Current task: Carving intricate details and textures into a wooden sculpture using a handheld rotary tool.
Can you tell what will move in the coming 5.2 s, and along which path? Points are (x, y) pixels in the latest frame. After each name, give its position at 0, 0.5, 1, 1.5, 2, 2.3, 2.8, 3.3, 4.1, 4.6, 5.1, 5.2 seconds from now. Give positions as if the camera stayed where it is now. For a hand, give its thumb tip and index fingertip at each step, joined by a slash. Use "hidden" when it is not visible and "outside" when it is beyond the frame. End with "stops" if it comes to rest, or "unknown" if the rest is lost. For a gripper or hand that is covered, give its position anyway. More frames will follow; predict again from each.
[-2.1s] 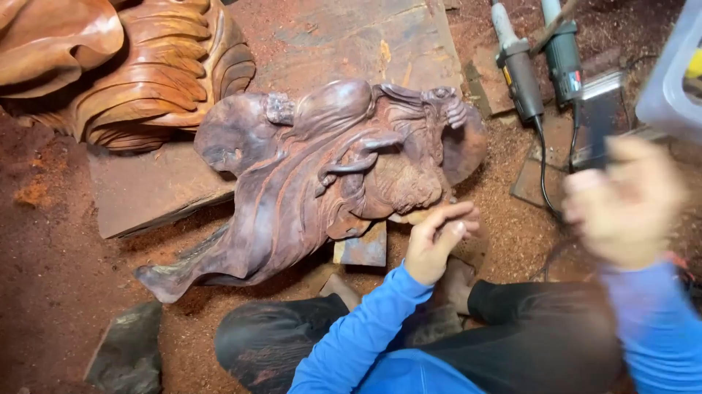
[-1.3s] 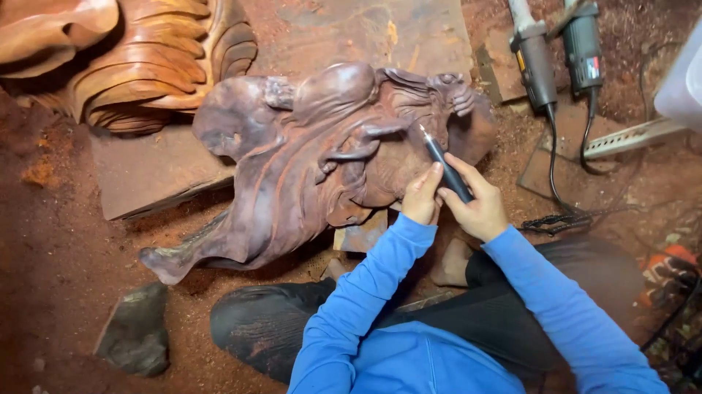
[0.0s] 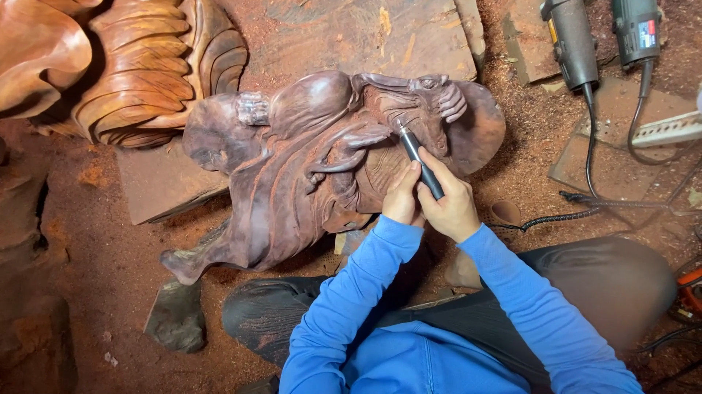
black pen-style rotary carving tool: (419, 162) (449, 183) (430, 173) (422, 158) (417, 157) (424, 163) (423, 192) (420, 178) (412, 161) stops
left hand: (419, 161)/(422, 158) (447, 319)/(456, 304) (412, 185)/(425, 177) (421, 158)/(436, 161) (415, 156)/(434, 160) (426, 154)/(444, 152) (414, 184)/(428, 188) (415, 172)/(417, 170) (409, 155)/(417, 161) stops
right hand: (424, 185)/(421, 149) (450, 208)/(457, 170) (432, 195)/(432, 160) (426, 180)/(420, 148) (424, 180)/(415, 149) (431, 182)/(426, 151) (428, 221)/(430, 176) (414, 200)/(417, 165) (407, 180)/(410, 145) stops

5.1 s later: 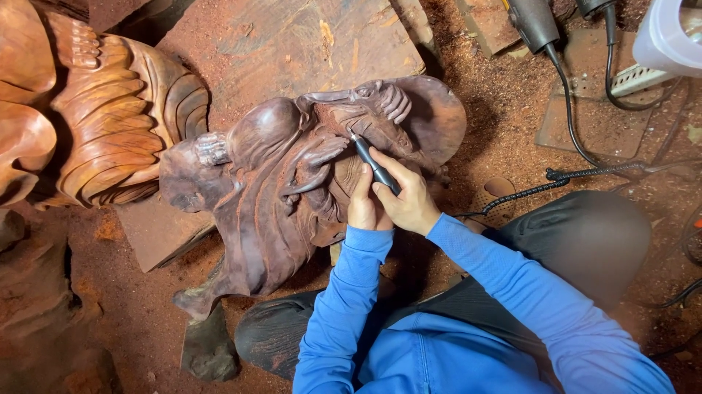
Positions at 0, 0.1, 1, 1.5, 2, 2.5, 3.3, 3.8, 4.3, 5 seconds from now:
left hand: (366, 158)/(380, 162) (367, 159)/(380, 162) (365, 163)/(377, 166) (360, 164)/(372, 162) (366, 166)/(376, 160) (367, 166)/(376, 162) (371, 164)/(377, 156) (370, 152)/(383, 145) stops

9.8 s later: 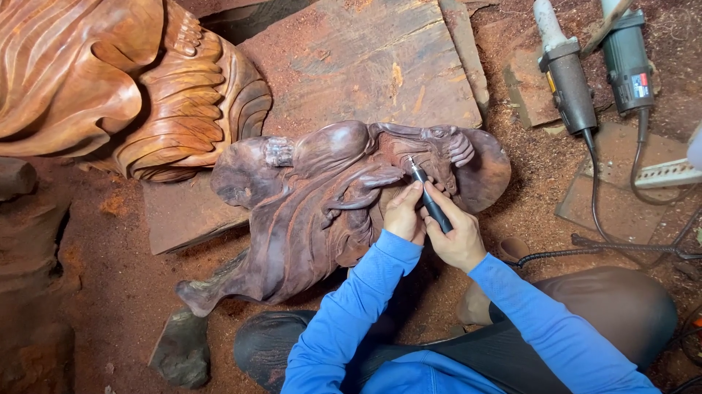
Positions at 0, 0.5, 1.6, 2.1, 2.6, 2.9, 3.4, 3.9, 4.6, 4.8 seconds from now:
left hand: (423, 181)/(428, 177) (424, 184)/(427, 181) (414, 182)/(423, 186) (416, 179)/(425, 180) (415, 182)/(425, 182) (417, 182)/(426, 181) (424, 186)/(432, 184) (431, 195)/(438, 196) (425, 198)/(432, 199) (425, 199)/(432, 199)

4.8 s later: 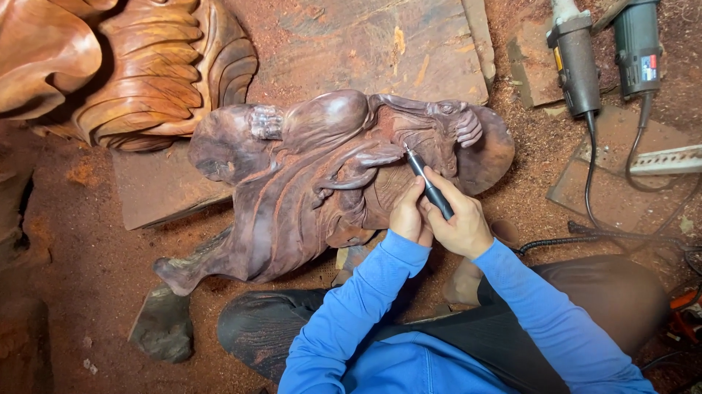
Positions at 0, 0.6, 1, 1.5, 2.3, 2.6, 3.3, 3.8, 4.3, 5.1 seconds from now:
black pen-style rotary carving tool: (429, 184) (444, 211) (530, 262) (477, 298) (487, 290) (471, 259) (442, 180) (440, 178) (435, 175) (465, 217)
left hand: (423, 180)/(430, 181) (446, 209)/(456, 200) (521, 278)/(554, 250) (483, 282)/(492, 281) (488, 278)/(491, 273) (471, 245)/(475, 241) (444, 177)/(448, 175) (441, 175)/(445, 173) (436, 173)/(440, 171) (450, 222)/(457, 218)
right hand: (430, 204)/(424, 168) (465, 239)/(446, 207) (559, 322)/(517, 280) (470, 332)/(471, 299) (473, 319)/(488, 283) (461, 286)/(472, 248) (442, 202)/(432, 174) (438, 198)/(424, 169) (435, 195)/(420, 167) (461, 234)/(462, 202)

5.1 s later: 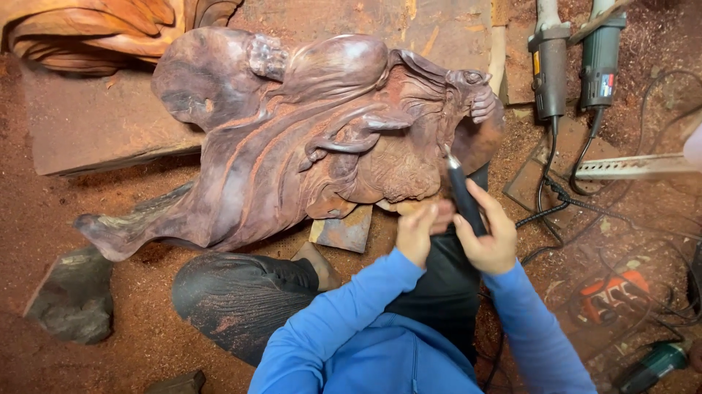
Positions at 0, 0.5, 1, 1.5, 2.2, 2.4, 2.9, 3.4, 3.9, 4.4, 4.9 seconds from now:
black pen-style rotary carving tool: (464, 197) (440, 232) (425, 250) (414, 226) (420, 169) (414, 167) (414, 164) (416, 159) stops
left hand: (437, 204)/(442, 200) (443, 218)/(458, 218) (424, 237)/(441, 245) (414, 212)/(426, 212) (414, 167)/(421, 158) (406, 166)/(417, 158) (401, 167)/(421, 157) (403, 161)/(422, 154) (404, 161)/(422, 152) (406, 160)/(420, 154) (408, 155)/(418, 150)
right hand: (456, 214)/(465, 182) (449, 246)/(464, 213) (466, 161)/(472, 145) (494, 193)/(497, 186) (437, 176)/(414, 160) (430, 175)/(408, 165) (437, 173)/(410, 157) (439, 164)/(411, 150) stops

